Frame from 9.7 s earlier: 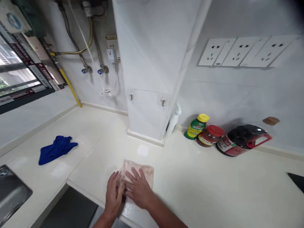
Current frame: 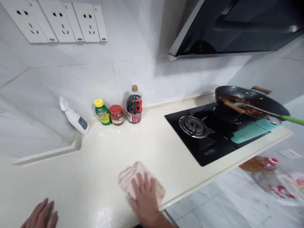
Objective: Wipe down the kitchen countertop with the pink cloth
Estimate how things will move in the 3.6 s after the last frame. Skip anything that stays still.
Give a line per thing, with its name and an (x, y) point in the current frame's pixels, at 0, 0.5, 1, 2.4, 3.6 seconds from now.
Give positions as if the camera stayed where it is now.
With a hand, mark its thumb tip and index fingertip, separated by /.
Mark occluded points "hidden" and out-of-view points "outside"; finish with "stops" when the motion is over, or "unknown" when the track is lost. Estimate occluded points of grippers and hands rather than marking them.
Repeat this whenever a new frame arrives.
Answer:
pink cloth: (140, 184) (175, 176) (148, 158) (147, 147) (163, 189)
right hand: (132, 198)/(133, 181) (170, 182)/(169, 169) (143, 161)/(144, 151) (139, 150)/(143, 142) (155, 193)/(161, 180)

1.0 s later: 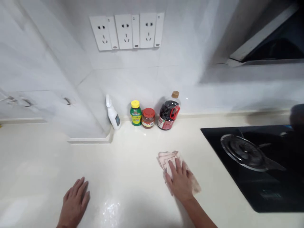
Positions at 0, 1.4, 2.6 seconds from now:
pink cloth: (176, 170) (176, 158) (192, 214)
right hand: (169, 172)/(172, 161) (167, 159)/(171, 151) (181, 214)/(190, 202)

